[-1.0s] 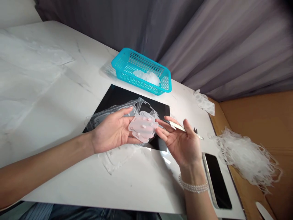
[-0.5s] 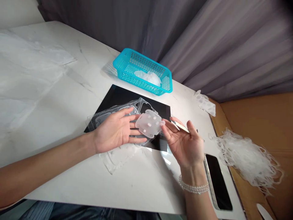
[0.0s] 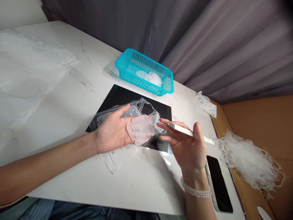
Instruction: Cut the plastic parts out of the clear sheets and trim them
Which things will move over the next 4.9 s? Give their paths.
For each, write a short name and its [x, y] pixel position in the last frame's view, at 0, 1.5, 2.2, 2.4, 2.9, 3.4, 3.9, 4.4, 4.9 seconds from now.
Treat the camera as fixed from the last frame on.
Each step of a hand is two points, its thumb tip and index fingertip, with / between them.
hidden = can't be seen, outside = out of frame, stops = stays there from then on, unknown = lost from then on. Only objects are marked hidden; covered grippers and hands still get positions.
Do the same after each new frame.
white craft knife: [190, 133] [183, 122] [177, 138] [176, 143] [174, 157] [174, 146] [230, 142] [189, 131] [189, 131]
clear molded plastic sheet: [123, 114] [126, 117] [126, 120] [126, 120] [126, 121] [125, 119] [122, 119] [120, 116] [120, 116]
translucent plastic part: hidden [152, 123] [152, 123] [152, 123] [152, 123] [157, 120] [194, 123] [152, 120] [151, 121]
left hand: [132, 104]/[152, 117] [136, 133]/[145, 127] [133, 136]/[149, 130] [139, 141]/[150, 131] [141, 143]/[150, 132] [139, 144]/[150, 132] [140, 135]/[151, 132] [143, 116]/[147, 121] [140, 114]/[145, 119]
right hand: [196, 119]/[171, 124] [181, 107]/[163, 106] [159, 128]/[156, 123] [157, 130]/[152, 129] [155, 137]/[149, 135] [162, 129]/[156, 123] [213, 126]/[212, 123] [177, 118]/[171, 115] [189, 117]/[173, 117]

